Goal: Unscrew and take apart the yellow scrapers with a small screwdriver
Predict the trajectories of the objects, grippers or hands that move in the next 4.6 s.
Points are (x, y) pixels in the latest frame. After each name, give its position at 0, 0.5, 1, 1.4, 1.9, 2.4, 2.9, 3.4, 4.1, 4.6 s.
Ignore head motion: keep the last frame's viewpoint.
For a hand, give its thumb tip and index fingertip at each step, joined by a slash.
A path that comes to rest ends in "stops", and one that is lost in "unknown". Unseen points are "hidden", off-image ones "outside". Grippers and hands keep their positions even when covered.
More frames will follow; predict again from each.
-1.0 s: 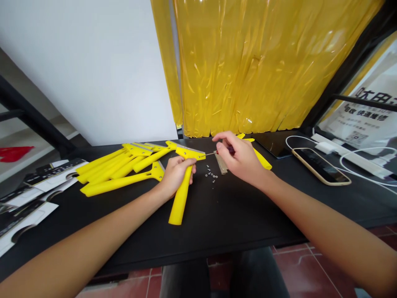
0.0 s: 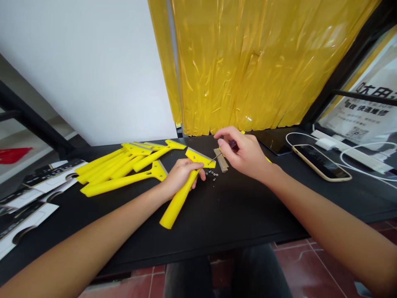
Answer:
yellow scraper: (185, 189) (182, 186) (181, 188) (182, 189) (182, 189) (185, 186) (185, 187) (187, 192) (184, 189) (179, 183)
small screwdriver: (222, 152) (222, 152) (223, 155) (222, 156) (224, 155) (222, 144) (218, 150) (218, 154) (216, 152) (215, 150)
metal scraper blade: (201, 154) (201, 153) (204, 158) (205, 159) (204, 158) (203, 154) (203, 155) (205, 159) (201, 154) (190, 145)
yellow scraper clamp plate: (200, 159) (200, 158) (203, 162) (203, 164) (203, 162) (201, 159) (201, 160) (203, 164) (199, 159) (189, 151)
left hand: (206, 163)/(205, 178) (203, 160)/(203, 176) (206, 164)/(203, 181) (207, 166)/(204, 183) (206, 164)/(204, 181) (205, 162)/(203, 178) (207, 165)/(204, 181) (208, 168)/(205, 185) (205, 162)/(202, 179) (195, 157)/(191, 168)
right hand: (220, 145)/(216, 141) (221, 146)/(214, 138) (220, 150)/(211, 142) (222, 151)/(210, 142) (222, 148)/(212, 139) (223, 139)/(219, 128) (216, 148)/(210, 137) (215, 151)/(207, 138) (215, 151)/(209, 136) (213, 148)/(227, 159)

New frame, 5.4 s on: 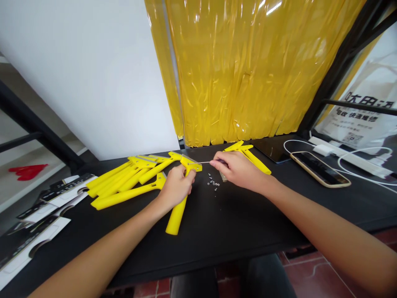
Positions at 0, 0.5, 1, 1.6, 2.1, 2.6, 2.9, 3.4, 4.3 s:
right hand: (212, 162)/(218, 169) (212, 163)/(219, 169) (213, 162)/(207, 151) (214, 158)/(208, 153) (215, 159)/(208, 150) (211, 164)/(207, 149) (214, 162)/(207, 149) (212, 164)/(208, 151) (213, 163)/(208, 156)

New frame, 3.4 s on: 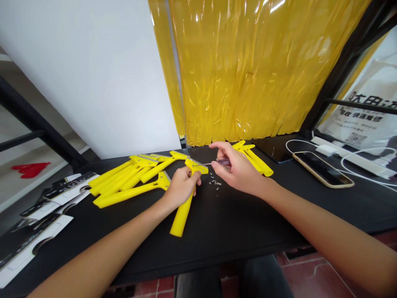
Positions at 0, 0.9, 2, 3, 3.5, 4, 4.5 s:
yellow scraper: (187, 198) (187, 198) (188, 197) (177, 190) (179, 182) stops
small screwdriver: (215, 163) (215, 163) (216, 163) (215, 165) (225, 153) (214, 167) (215, 165)
metal scraper blade: (198, 162) (198, 163) (197, 161) (194, 154) (202, 164) (210, 174) (213, 173)
yellow scraper clamp plate: (197, 167) (197, 168) (197, 167) (192, 159) (202, 175) (206, 175) (207, 174)
left hand: (202, 172)/(200, 183) (202, 173)/(200, 183) (202, 172)/(202, 182) (194, 165)/(189, 175) (197, 179)/(200, 176) (196, 178)/(204, 171) (196, 180)/(201, 171)
right hand: (214, 163)/(210, 150) (215, 162)/(210, 155) (216, 164)/(209, 151) (213, 167)/(217, 174) (216, 170)/(218, 160) (209, 189)/(202, 160) (212, 189)/(206, 163)

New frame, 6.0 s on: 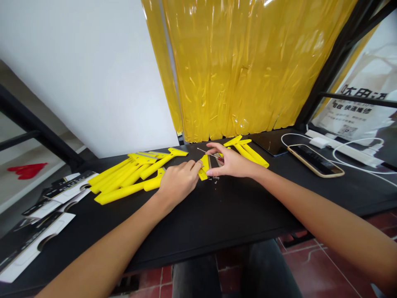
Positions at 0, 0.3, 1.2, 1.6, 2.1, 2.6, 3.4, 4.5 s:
small screwdriver: (214, 156) (213, 156) (223, 151) (215, 163) (218, 156) (222, 151) (235, 143) (214, 158)
metal scraper blade: (210, 163) (209, 164) (218, 162) stops
yellow scraper clamp plate: (205, 166) (202, 163) (204, 165) (209, 172) (206, 164) (212, 159) (227, 146) hidden
right hand: (207, 175)/(206, 147) (208, 176)/(205, 147) (223, 172)/(212, 146) (212, 170)/(202, 164) (213, 162)/(210, 162) (219, 157)/(219, 160) (228, 150)/(228, 145) (201, 164)/(206, 169)

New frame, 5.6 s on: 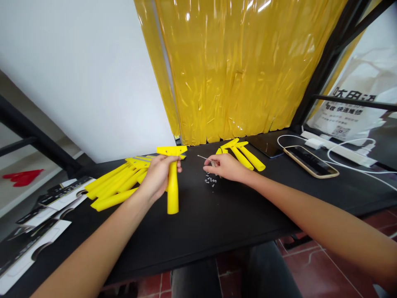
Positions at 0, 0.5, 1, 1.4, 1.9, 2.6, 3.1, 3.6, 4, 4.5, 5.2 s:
yellow scraper: (172, 177) (194, 162) (247, 155) stops
small screwdriver: (212, 161) (209, 169) (233, 159) (250, 152) (228, 137) (208, 146) (214, 139) (210, 149) (205, 158) (206, 158) (203, 170)
yellow scraper: (125, 195) (125, 195) (138, 190) (142, 192) (157, 181) (162, 177) (166, 175) (168, 177) (171, 178) (166, 181) (163, 193)
left hand: (180, 158)/(179, 160) (182, 152)/(187, 153) (154, 185)/(156, 180) (158, 190)/(160, 182) (177, 163)/(173, 165) unknown
right hand: (205, 169)/(206, 169) (200, 177)/(209, 180) (238, 151)/(250, 157) (241, 158)/(254, 162) (226, 139)/(221, 145) (213, 145)/(206, 151) (216, 142)/(213, 139) (209, 145)/(214, 159) (204, 155)/(208, 165) (204, 157)/(208, 161) (205, 172)/(203, 173)

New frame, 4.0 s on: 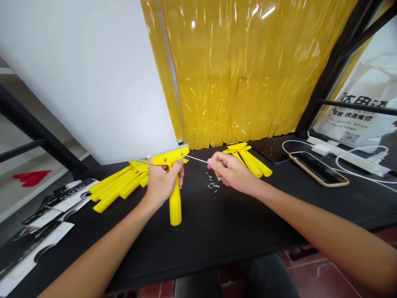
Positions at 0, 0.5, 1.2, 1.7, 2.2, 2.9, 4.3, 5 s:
small screwdriver: (209, 163) (209, 163) (206, 175) (213, 171) (214, 163) (215, 166) (212, 170) (214, 172)
yellow scraper: (174, 184) (169, 187) (166, 199) (175, 198) (182, 201) (181, 204) (177, 200) (180, 202)
left hand: (184, 161)/(183, 175) (184, 166)/(179, 180) (189, 175)/(182, 189) (193, 174)/(186, 185) (201, 179)/(193, 190) (202, 179)/(195, 191) (199, 174)/(196, 186) (199, 170)/(196, 190)
right hand: (208, 161)/(211, 170) (208, 162)/(211, 167) (208, 177)/(206, 178) (211, 168)/(208, 165) (210, 165)/(213, 165) (211, 161)/(213, 161) (211, 172)/(214, 170) (211, 172)/(203, 152)

